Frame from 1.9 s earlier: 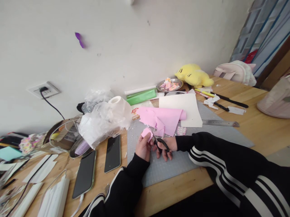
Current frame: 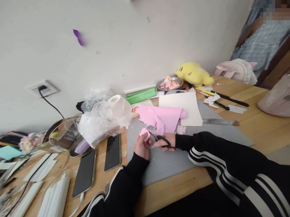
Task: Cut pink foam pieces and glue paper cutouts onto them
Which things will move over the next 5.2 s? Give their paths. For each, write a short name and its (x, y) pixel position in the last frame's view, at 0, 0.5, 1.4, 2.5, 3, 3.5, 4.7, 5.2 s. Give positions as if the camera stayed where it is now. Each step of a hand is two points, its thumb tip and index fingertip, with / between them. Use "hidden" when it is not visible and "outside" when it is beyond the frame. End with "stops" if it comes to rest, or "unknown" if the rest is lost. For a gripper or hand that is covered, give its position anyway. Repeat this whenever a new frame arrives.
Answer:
black-handled scissors: (159, 139) (160, 140) (159, 140) (163, 127) (162, 129) (162, 128) (157, 143) (158, 144)
small pink foam piece: (145, 133) (146, 133) (146, 133) (152, 134) (151, 134) (151, 134) (141, 133) (143, 133)
left hand: (148, 132)/(146, 136) (150, 132)/(147, 135) (151, 133)/(149, 133) (155, 135)/(153, 135) (154, 134)/(154, 133) (157, 134)/(157, 143) (145, 130)/(150, 144) (147, 131)/(151, 144)
right hand: (153, 146)/(162, 147) (151, 141)/(160, 148) (150, 141)/(156, 147) (155, 135)/(157, 131) (154, 136)/(157, 132) (154, 135)/(158, 132) (150, 149)/(153, 153) (150, 151)/(158, 157)

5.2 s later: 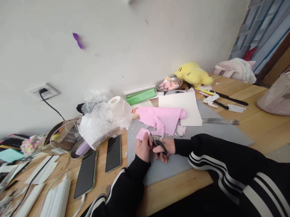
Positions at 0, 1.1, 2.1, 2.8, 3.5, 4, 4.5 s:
black-handled scissors: (158, 144) (157, 144) (154, 143) (155, 138) (155, 138) (155, 139) (155, 140)
small pink foam piece: (143, 134) (143, 134) (141, 134) (136, 135) (137, 135) (139, 134) (140, 134)
left hand: (147, 132)/(151, 145) (147, 131)/(151, 144) (145, 132)/(148, 143) (140, 132)/(141, 140) (142, 132)/(142, 140) (143, 131)/(147, 138) (144, 131)/(148, 139)
right hand: (150, 151)/(158, 157) (153, 152)/(156, 153) (149, 141)/(153, 149) (152, 137)/(156, 146) (151, 138)/(156, 144) (151, 140)/(156, 145) (150, 142)/(155, 147)

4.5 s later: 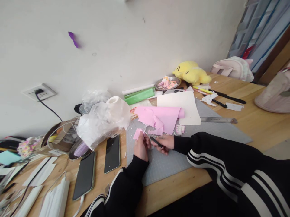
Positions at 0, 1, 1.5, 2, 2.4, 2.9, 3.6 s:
black-handled scissors: (154, 140) (155, 138) (155, 133) (155, 138) stops
right hand: (149, 142)/(154, 146) (151, 138)/(154, 143) (152, 131)/(156, 143) (150, 137)/(156, 145) (149, 138)/(156, 145) (149, 140)/(156, 144) (150, 140)/(155, 145)

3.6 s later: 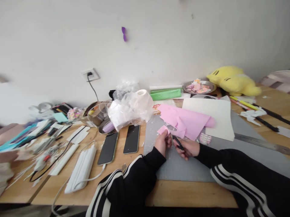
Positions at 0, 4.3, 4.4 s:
black-handled scissors: (176, 141) (204, 124) (204, 124)
small pink foam piece: (163, 130) (177, 145) (177, 147)
white hot glue gun: (41, 162) outside (28, 111)
left hand: (168, 128)/(170, 138) (6, 142)/(17, 134) (50, 121)/(54, 119)
right hand: (171, 140)/(175, 145) (176, 143)/(177, 144) (176, 144)/(179, 145)

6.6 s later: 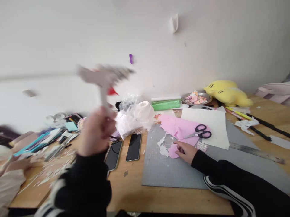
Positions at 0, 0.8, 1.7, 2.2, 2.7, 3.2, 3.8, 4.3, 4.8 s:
small pink foam piece: (174, 151) (174, 151) (165, 141) (171, 144) (171, 141) (172, 139) (169, 144) stops
white hot glue gun: hidden (211, 113) (182, 126) (180, 126) (182, 126) (184, 126) (179, 127) stops
right hand: (176, 151)/(172, 145) (196, 116)/(198, 116) (173, 139)/(177, 141) (173, 143)/(179, 142) (174, 142)/(180, 140) (175, 139)/(182, 138) (172, 145)/(179, 142) stops

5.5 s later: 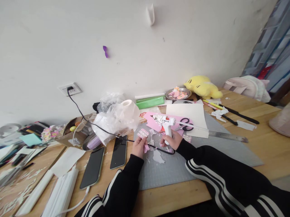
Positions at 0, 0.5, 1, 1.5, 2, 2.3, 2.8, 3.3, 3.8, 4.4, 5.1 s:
small pink foam piece: (146, 148) (145, 149) (144, 151) (144, 152) (143, 152) (143, 152) (143, 152) (143, 152) (142, 151) stops
white hot glue gun: (166, 122) (161, 128) (158, 131) (158, 131) (157, 131) (157, 131) (157, 131) (158, 131) (158, 130) (157, 132) (156, 133)
pink and white patterned paper cutout: (143, 133) (144, 134) (145, 135) (145, 135) (145, 135) (145, 135) (144, 134) (143, 134) (141, 133) (139, 132) (137, 131)
right hand: (162, 137)/(161, 135) (163, 143)/(159, 139) (158, 143)/(158, 143) (158, 144)/(159, 144) (159, 144)/(160, 146) (159, 145)/(160, 146) (159, 144)/(161, 145) (160, 144)/(161, 145) (160, 144)/(161, 145) (159, 145)/(161, 147) (159, 147)/(161, 148)

